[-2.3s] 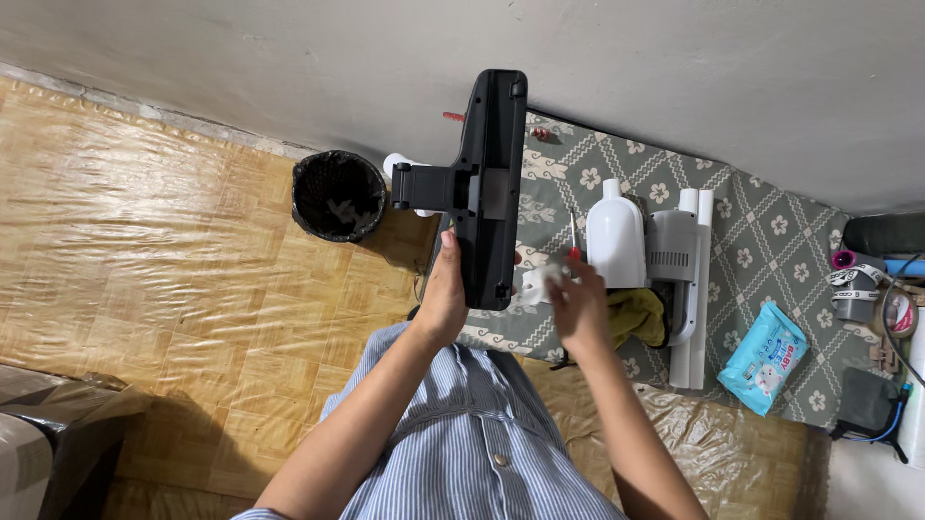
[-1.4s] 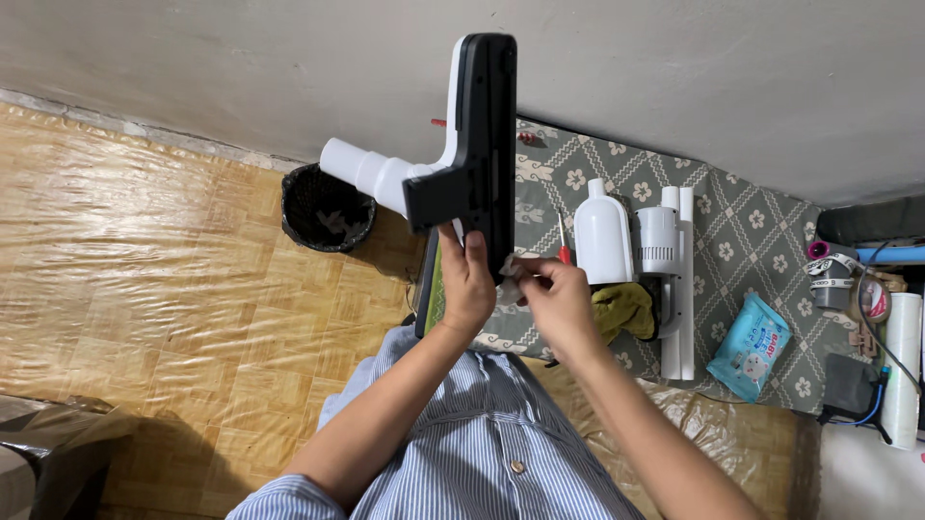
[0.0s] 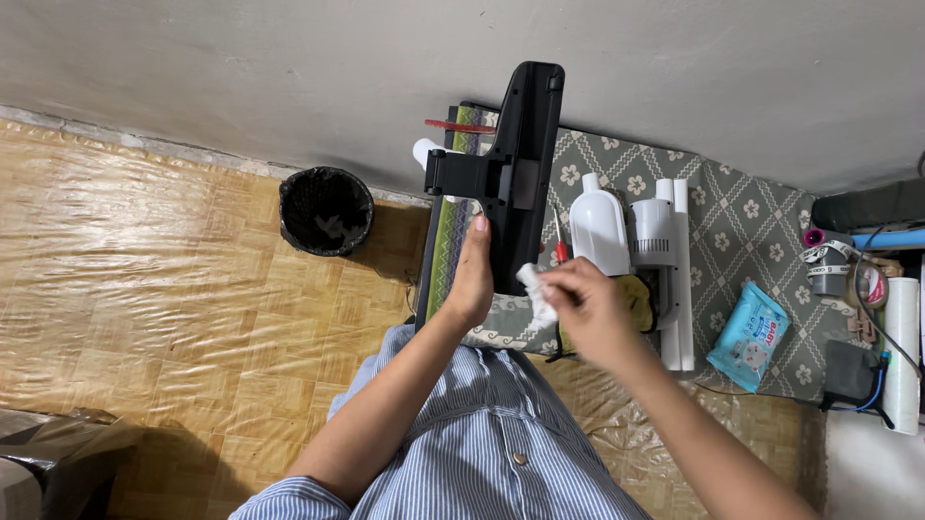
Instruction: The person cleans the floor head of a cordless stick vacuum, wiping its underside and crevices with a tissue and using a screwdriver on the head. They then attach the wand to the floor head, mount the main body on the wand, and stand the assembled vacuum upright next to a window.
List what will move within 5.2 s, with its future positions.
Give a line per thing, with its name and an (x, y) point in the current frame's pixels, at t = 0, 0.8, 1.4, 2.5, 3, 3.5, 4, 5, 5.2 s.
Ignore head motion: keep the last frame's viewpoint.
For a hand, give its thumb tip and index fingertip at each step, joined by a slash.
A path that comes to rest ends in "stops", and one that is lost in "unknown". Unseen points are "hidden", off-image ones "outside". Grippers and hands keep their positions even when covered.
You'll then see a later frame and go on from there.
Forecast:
black and white vacuum floor head: (517, 179) (523, 180) (524, 199) (589, 239) (615, 271) (611, 294) (581, 270) (601, 275) (602, 277)
crumpled white tissue: (536, 296) (538, 295) (556, 285) (619, 347) (621, 387) (641, 406) (609, 404) (668, 394) (640, 400)
left hand: (477, 220)/(517, 222) (482, 220)/(497, 207) (502, 235)/(509, 231) (566, 281)/(538, 262) (582, 308)/(565, 281) (559, 328)/(617, 334) (555, 335)/(534, 297) (557, 319)/(613, 318) (558, 321)/(609, 317)
right hand: (548, 298)/(540, 287) (545, 285)/(526, 280) (546, 320)/(545, 294) (619, 369)/(620, 352) (629, 367)/(614, 364) (654, 393)/(637, 381) (619, 400)/(614, 386) (671, 376)/(655, 366) (642, 391)/(638, 377)

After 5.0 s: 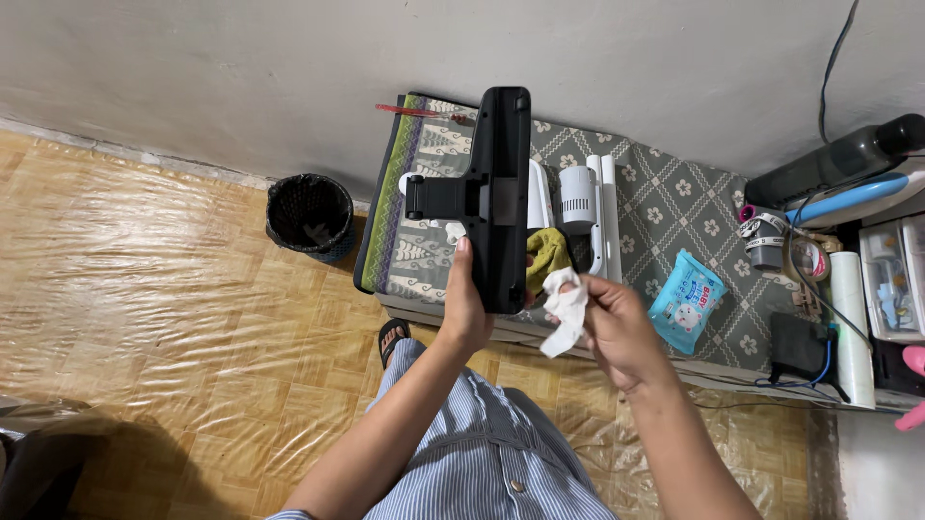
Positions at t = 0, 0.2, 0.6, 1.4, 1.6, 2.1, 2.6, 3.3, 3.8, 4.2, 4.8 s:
black and white vacuum floor head: (499, 201) (500, 204) (501, 203) (484, 188) (472, 175) (446, 162) (385, 166) (405, 156) (415, 159) (439, 158) (426, 140)
crumpled white tissue: (564, 311) (536, 314) (522, 297) (532, 293) (497, 271) (479, 285) (441, 264) hidden hidden hidden hidden
yellow-green cloth with black trim: (546, 256) (546, 256) (546, 256) (546, 256) (546, 256) (546, 256) (546, 256) (534, 278) (532, 264) (472, 278) (459, 290)
left hand: (461, 241)/(515, 245) (462, 243)/(513, 245) (471, 244)/(489, 238) (441, 231)/(488, 229) (438, 228)/(439, 215) (425, 212)/(422, 195) (355, 199)/(394, 202) (373, 191)/(426, 189) (382, 191)/(437, 195) (404, 188)/(450, 195) (416, 202)/(399, 180)
right hand: (564, 292)/(552, 285) (536, 304)/(534, 293) (536, 331)/(524, 299) (531, 277)/(531, 274) (500, 286)/(496, 275) (485, 265)/(475, 265) (445, 255)/(438, 248) (557, 261)/(592, 254) (575, 250)/(580, 261) (489, 278)/(478, 269) (471, 243)/(464, 230)

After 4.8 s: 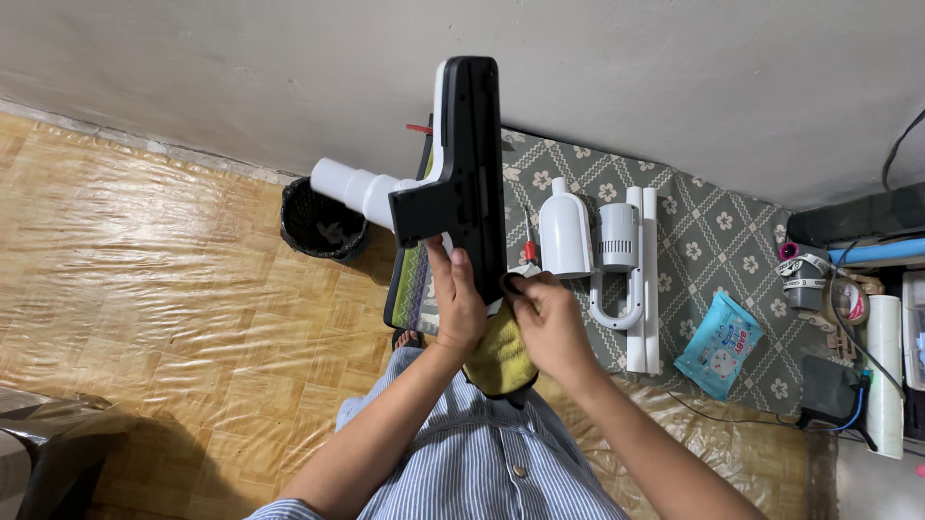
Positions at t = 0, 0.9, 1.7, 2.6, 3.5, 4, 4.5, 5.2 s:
black and white vacuum floor head: (468, 185) (504, 192) (523, 200) (497, 201) (433, 220) (408, 219) (431, 210) (485, 169)
crumpled white tissue: (525, 270) hidden hidden hidden (509, 231) (519, 194) stops
yellow-green cloth with black trim: (502, 351) (531, 340) (539, 309) (514, 299) (545, 274) stops
small black roller wheel: hidden hidden hidden hidden hidden hidden (504, 254) (485, 260)
left hand: (457, 254)/(436, 223) (472, 225)/(475, 211) (471, 229)/(524, 238) (453, 231)/(501, 234) (396, 250)/(448, 256) (372, 246)/(424, 251) (392, 232)/(442, 241) (436, 201)/(482, 207)
right hand: (514, 298)/(506, 282) (524, 295)/(509, 281) (533, 308)/(536, 307) (514, 303)/(521, 298) (530, 264)/(535, 258) (501, 268)/(505, 249) (502, 261)/(503, 252) (485, 273)/(488, 251)

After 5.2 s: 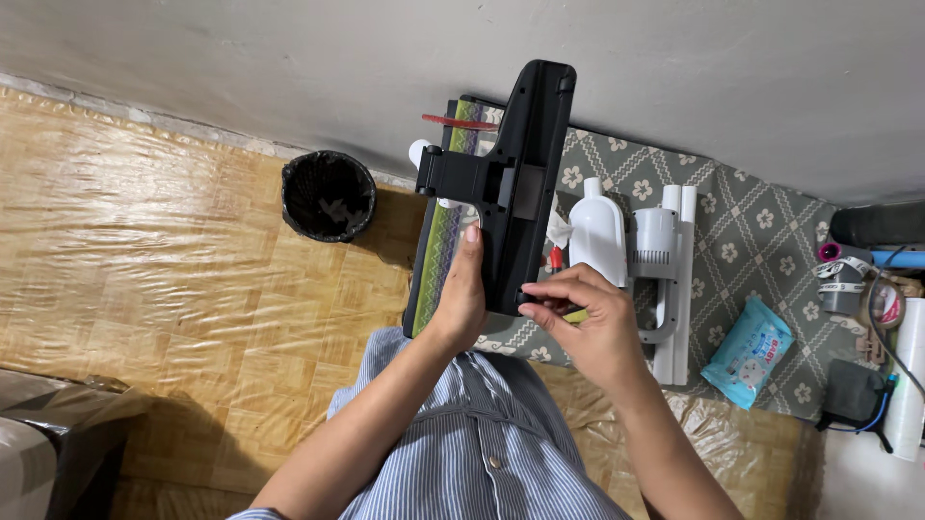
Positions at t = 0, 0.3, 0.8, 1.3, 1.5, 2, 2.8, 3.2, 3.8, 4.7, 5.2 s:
black and white vacuum floor head: (522, 188) (539, 184) (545, 172) (546, 175) (550, 176) (546, 174) (541, 185) (527, 188) (530, 195) (536, 241) (495, 286)
small black roller wheel: (522, 296) (543, 298) (553, 292) (550, 294) (549, 292) (547, 288) (539, 293) (536, 296) hidden hidden hidden
left hand: (468, 228)/(515, 227) (485, 229)/(530, 230) (490, 226)/(532, 215) (490, 232)/(517, 205) (493, 234)/(522, 207) (492, 221)/(529, 210) (490, 239)/(504, 213) (481, 234)/(524, 231) (480, 242)/(525, 239) (510, 287)/(495, 266) (507, 226)/(476, 189)
right hand: (522, 310)/(526, 287) (544, 316)/(547, 292) (564, 291)/(555, 240) (545, 299)/(545, 253) (545, 301)/(545, 253) (572, 279)/(547, 247) (540, 300)/(540, 255) (568, 284)/(540, 259) (540, 306)/(535, 252) (544, 248)/(553, 222) (505, 293)/(506, 263)

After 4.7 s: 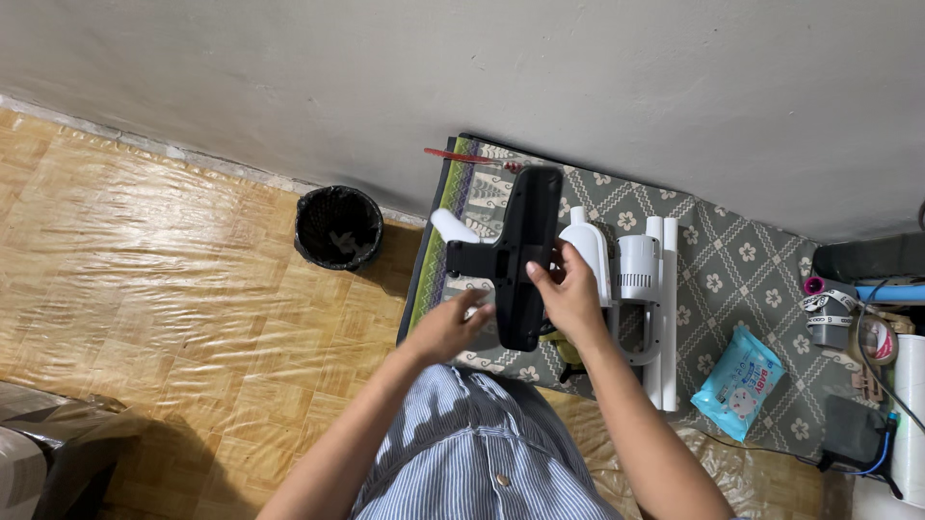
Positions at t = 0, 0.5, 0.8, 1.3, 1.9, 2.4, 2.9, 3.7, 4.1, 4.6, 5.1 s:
black and white vacuum floor head: (523, 260) (484, 301) (463, 311) (472, 327) (477, 321) (478, 320) (478, 320) (477, 329) (476, 323) (475, 314) (467, 313)
red and black screwdriver: hidden (545, 281) (545, 281) (527, 291) (536, 262) (525, 257) (550, 251) (544, 247) (541, 245) (534, 256) (514, 288)
left hand: (498, 303)/(486, 285) (495, 243)/(469, 211) (465, 250)/(445, 233) (480, 276)/(458, 252) (493, 275)/(470, 247) (498, 275)/(475, 251) (499, 275)/(475, 250) (499, 280)/(478, 252) (499, 275)/(473, 251) (490, 260)/(463, 239) (486, 262)/(465, 237)
right hand: (530, 266)/(539, 244) (493, 309)/(497, 283) (542, 324)/(545, 309) (535, 310)/(538, 287) (536, 273)/(544, 275) (548, 270)/(546, 268) (554, 262)/(552, 253) (515, 286)/(528, 282) (545, 253)/(547, 252) (536, 267)/(542, 269) (510, 299)/(525, 284)

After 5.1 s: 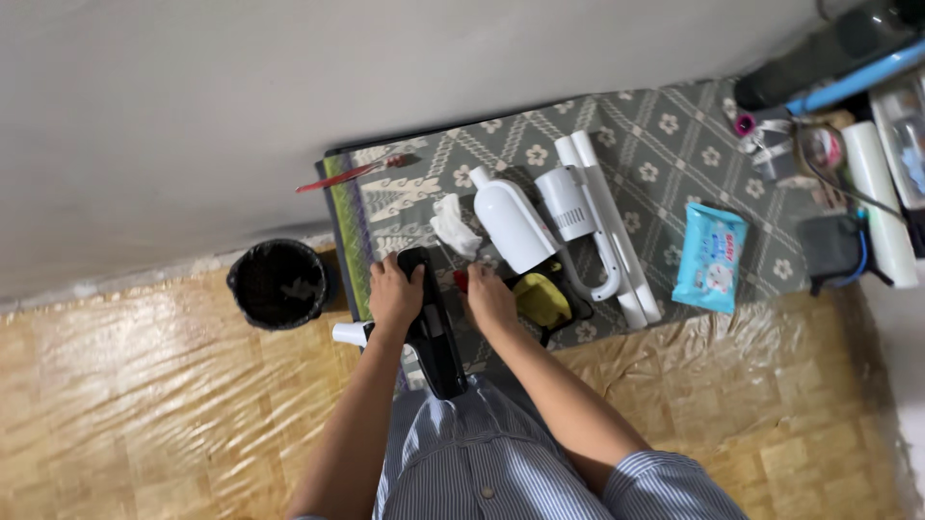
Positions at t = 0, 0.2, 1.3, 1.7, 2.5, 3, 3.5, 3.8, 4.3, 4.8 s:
black and white vacuum floor head: (431, 324) (428, 324) (384, 281) stops
thin black cable: hidden hidden (818, 320) outside outside stops
clear and pink plastic case: hidden hidden hidden hidden outside outside (923, 93) outside outside outside
left hand: (424, 264)/(392, 249) (425, 267)/(389, 244) (645, 310)/(635, 275) (750, 252)/(757, 222) (902, 144)/(909, 125) outside outside/(902, 58) outside/(924, 2) outside outside/(912, 31)
right hand: (466, 286)/(473, 264) (462, 291)/(473, 268) (734, 306)/(744, 294) outside outside outside outside outside outside (900, 146)/(922, 139)

